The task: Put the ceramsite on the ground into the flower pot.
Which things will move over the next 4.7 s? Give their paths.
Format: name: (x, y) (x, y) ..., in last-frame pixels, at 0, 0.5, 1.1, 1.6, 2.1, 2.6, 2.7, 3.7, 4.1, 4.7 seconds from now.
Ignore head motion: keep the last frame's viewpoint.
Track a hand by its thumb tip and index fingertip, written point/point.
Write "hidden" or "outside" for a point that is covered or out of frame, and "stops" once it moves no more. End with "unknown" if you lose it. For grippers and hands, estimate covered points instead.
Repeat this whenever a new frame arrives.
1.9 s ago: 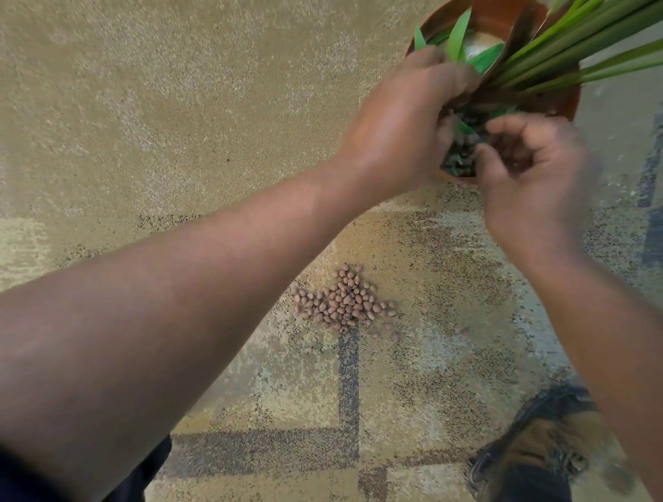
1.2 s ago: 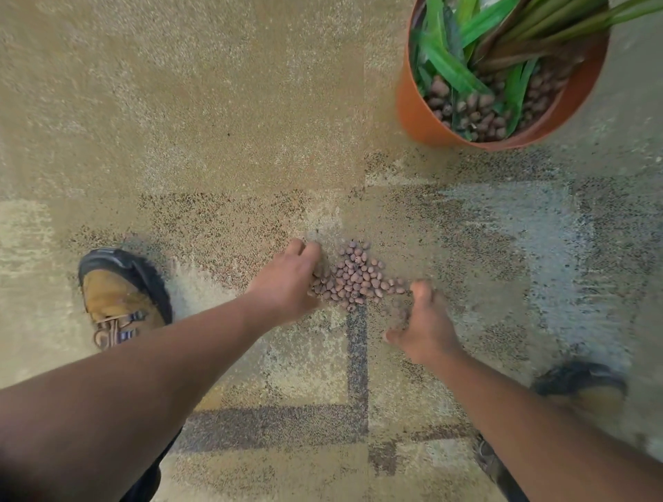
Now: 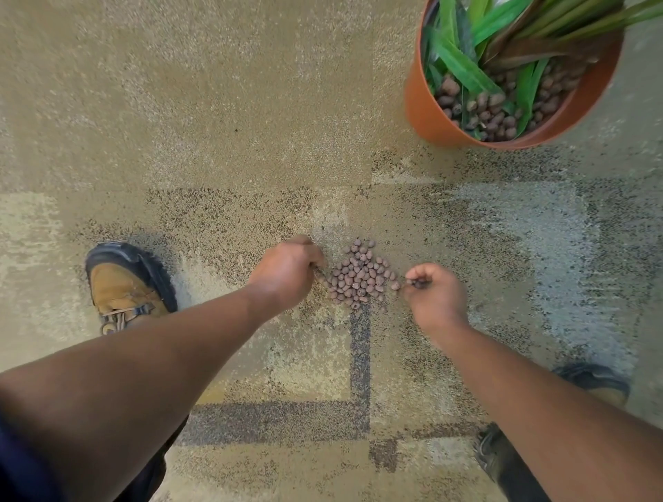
handful of brown clay pebbles: (417, 283) (488, 168) (512, 119) hidden hidden hidden hidden hidden hidden hidden
handful of brown clay pebbles: (316, 269) (413, 149) (448, 85) hidden hidden hidden hidden hidden hidden hidden
handful of brown clay pebbles: hidden hidden hidden hidden (382, 276) (376, 278) (376, 277) (500, 120) hidden hidden
left hand: (304, 260)/(323, 263) (424, 147)/(437, 142) (448, 87)/(460, 65) (334, 295)/(342, 252) (333, 291)/(347, 273) (336, 295)/(344, 285) (331, 290)/(342, 287) (445, 104)/(458, 118) (342, 255)/(363, 235) (343, 265)/(355, 247)
right hand: (402, 291)/(403, 280) (466, 164)/(487, 147) (491, 117)/(516, 94) (382, 306)/(398, 272) (371, 284)/(373, 274) (367, 286)/(367, 277) (368, 287)/(369, 282) (496, 136)/(496, 123) (374, 271)/(376, 238) (382, 268)/(375, 262)

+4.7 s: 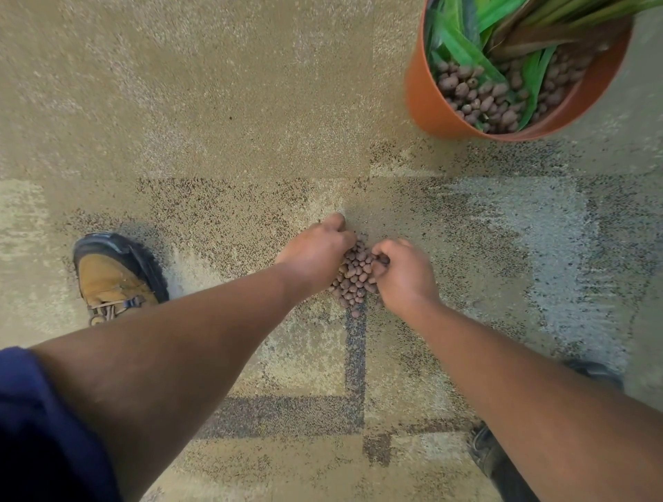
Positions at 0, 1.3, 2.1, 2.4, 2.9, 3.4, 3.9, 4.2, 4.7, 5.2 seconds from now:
handful of brown clay pebbles: (380, 261) (511, 104) hidden hidden hidden hidden hidden hidden hidden hidden
handful of brown clay pebbles: hidden hidden hidden (358, 253) (378, 257) (540, 110) hidden hidden hidden hidden
handful of brown clay pebbles: hidden hidden hidden (341, 253) (335, 248) (467, 46) hidden hidden hidden hidden
handful of brown clay pebbles: hidden hidden hidden hidden hidden hidden hidden hidden (377, 279) (394, 265)
left hand: (339, 259)/(352, 241) (453, 95)/(462, 95) (335, 269)/(342, 247) (332, 255)/(344, 247) (327, 248)/(342, 251) (472, 54)/(486, 38) (362, 215)/(378, 187) (344, 285)/(367, 255) (342, 273)/(354, 264) (330, 264)/(341, 266)
right hand: (379, 263)/(372, 256) (491, 106)/(523, 85) (348, 265)/(357, 232) (364, 255)/(356, 245) (376, 259)/(371, 254) (518, 104)/(532, 80) (416, 229)/(408, 209) (363, 295)/(369, 266) (373, 286)/(370, 278) (384, 271)/(381, 265)

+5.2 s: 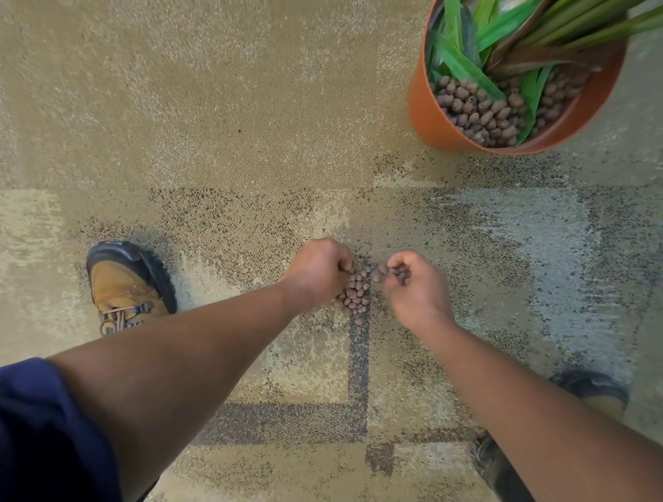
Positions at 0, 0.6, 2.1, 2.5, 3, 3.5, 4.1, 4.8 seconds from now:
handful of brown clay pebbles: (397, 273) (492, 152) hidden hidden hidden hidden hidden hidden
handful of brown clay pebbles: hidden hidden (369, 282) (366, 287) (371, 296) (445, 239) (512, 119) hidden
left hand: (334, 272)/(345, 275) (439, 141)/(444, 128) (351, 274)/(358, 276) (359, 289)/(363, 280) (349, 288)/(357, 279) (349, 260)/(357, 264) (445, 104)/(473, 68) (339, 296)/(348, 277)
right hand: (387, 279)/(384, 274) (472, 155)/(488, 137) (367, 278)/(365, 283) (365, 283)/(365, 279) (375, 294)/(371, 289) (428, 243)/(429, 231) (498, 127)/(521, 89) (358, 310)/(368, 294)

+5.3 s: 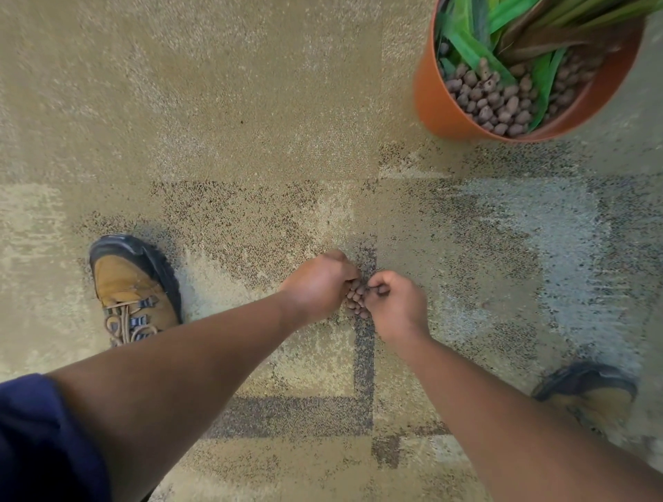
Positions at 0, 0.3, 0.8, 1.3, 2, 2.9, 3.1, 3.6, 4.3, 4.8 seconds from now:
handful of brown clay pebbles: (379, 290) (392, 282) (473, 168) (515, 109) hidden hidden hidden hidden hidden hidden
handful of brown clay pebbles: (351, 284) (335, 265) (400, 119) (478, 67) hidden hidden hidden hidden hidden hidden
handful of brown clay pebbles: hidden hidden hidden hidden hidden (360, 293) (360, 293) (382, 294) (411, 262) (522, 101)
left hand: (348, 281)/(359, 274) (333, 262)/(343, 264) (417, 121)/(422, 122) (467, 72)/(490, 30) (341, 297)/(352, 258) (353, 290)/(358, 280) (354, 292)/(357, 278) (342, 283)/(354, 277) (354, 240)/(368, 239) (471, 84)/(476, 92)
right hand: (373, 294)/(366, 287) (377, 290)/(375, 278) (445, 174)/(461, 147) (512, 117)/(517, 85) (351, 314)/(369, 283) (356, 295)/(363, 284) (358, 298)/(364, 288) (385, 297)/(381, 290) (403, 263)/(399, 261) (509, 107)/(519, 77)

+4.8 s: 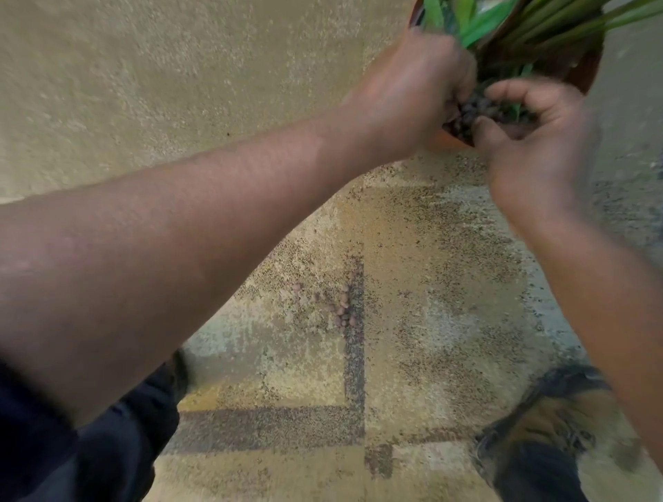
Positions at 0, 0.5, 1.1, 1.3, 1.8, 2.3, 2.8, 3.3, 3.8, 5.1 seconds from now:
handful of brown clay pebbles: hidden (341, 315) (342, 316) (347, 316) (379, 311) (500, 105) hidden hidden hidden hidden
left hand: (443, 97)/(448, 104) (324, 302)/(324, 270) (323, 298)/(327, 298) (322, 293)/(323, 299) (326, 252)/(332, 257) (438, 89)/(436, 85) (347, 266)/(356, 233) (305, 342)/(311, 347) (323, 310)/(321, 302) (329, 309)/(337, 306)
right hand: (480, 118)/(488, 90) (373, 312)/(388, 290) (343, 320)/(342, 309) (350, 318)/(345, 313) (383, 314)/(381, 324) (479, 108)/(491, 92) (416, 259)/(410, 253) (318, 372)/(335, 371) (323, 348)/(341, 335) (349, 318)/(345, 319)

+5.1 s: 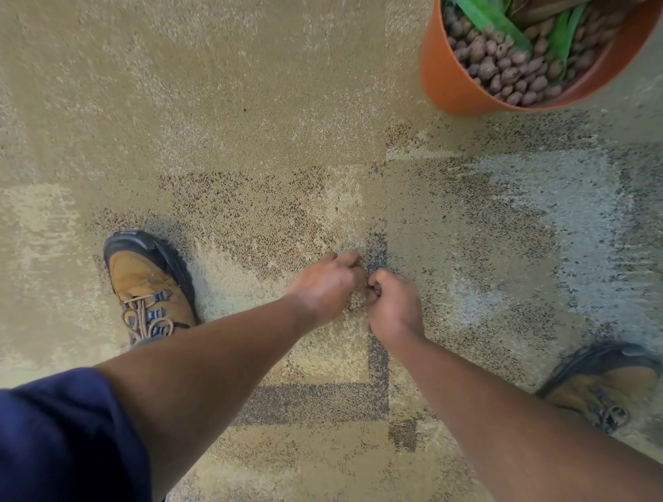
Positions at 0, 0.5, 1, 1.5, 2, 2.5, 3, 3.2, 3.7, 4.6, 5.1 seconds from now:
handful of brown clay pebbles: (374, 290) (393, 281) (471, 160) (529, 66) hidden hidden hidden hidden hidden hidden hidden
left hand: (354, 288)/(362, 285) (338, 275)/(363, 273) (424, 147)/(426, 144) (465, 61)/outside (356, 309)/(365, 278) (347, 303)/(360, 296) (504, 66)/(540, 33) (477, 78)/(509, 6) (346, 302)/(367, 235) (383, 253)/(394, 257) (514, 42)/(498, 29)
right hand: (373, 297)/(370, 297) (393, 276)/(399, 279) (453, 143)/(453, 147) (513, 63)/(519, 39) (409, 272)/(430, 257) (400, 292)/(395, 295) (518, 85)/(524, 66) (516, 101)/(518, 81) (437, 262)/(444, 212) (398, 271)/(396, 249) (537, 98)/(547, 62)

